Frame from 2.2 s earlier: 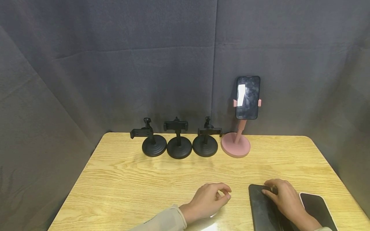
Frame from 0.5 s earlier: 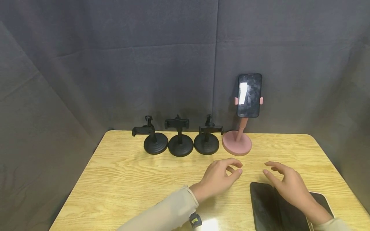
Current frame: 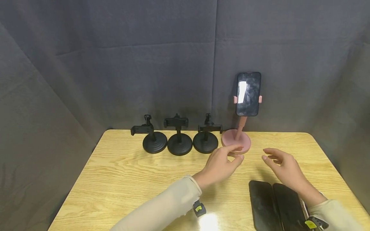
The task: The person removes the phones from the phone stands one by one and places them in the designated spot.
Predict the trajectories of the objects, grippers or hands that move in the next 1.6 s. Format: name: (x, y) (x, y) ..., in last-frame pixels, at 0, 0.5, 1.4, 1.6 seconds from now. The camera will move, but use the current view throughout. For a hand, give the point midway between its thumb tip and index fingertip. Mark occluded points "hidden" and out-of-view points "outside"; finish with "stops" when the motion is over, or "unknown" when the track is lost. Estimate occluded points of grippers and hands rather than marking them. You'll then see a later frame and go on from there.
left hand: (241, 148) (241, 137) (242, 111) (239, 106)
right hand: (259, 151) (261, 136) (261, 111) (261, 107)

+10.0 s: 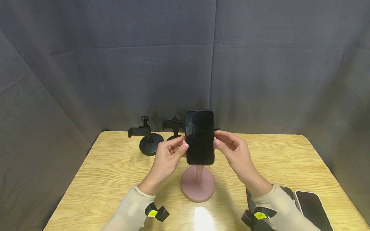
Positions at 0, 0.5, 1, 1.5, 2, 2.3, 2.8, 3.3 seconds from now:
right hand: (213, 137) (204, 119) (198, 123) stops

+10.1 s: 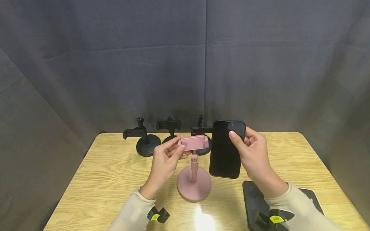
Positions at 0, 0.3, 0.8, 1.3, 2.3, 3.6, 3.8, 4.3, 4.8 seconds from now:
black smartphone: (227, 149) (227, 154) (226, 160) (225, 166) (233, 172) (243, 180) (243, 182) (245, 183) (246, 183)
pink phone stand: (194, 167) (195, 168) (194, 168) (194, 167) (197, 163) (213, 153) (215, 152) (220, 149) (226, 144)
left hand: (185, 140) (185, 141) (187, 142) (186, 141) (189, 135) (206, 124) (207, 123) (212, 120) (218, 116)
right hand: (226, 130) (226, 135) (226, 141) (224, 145) (231, 152) (241, 158) (240, 161) (242, 162) (244, 161)

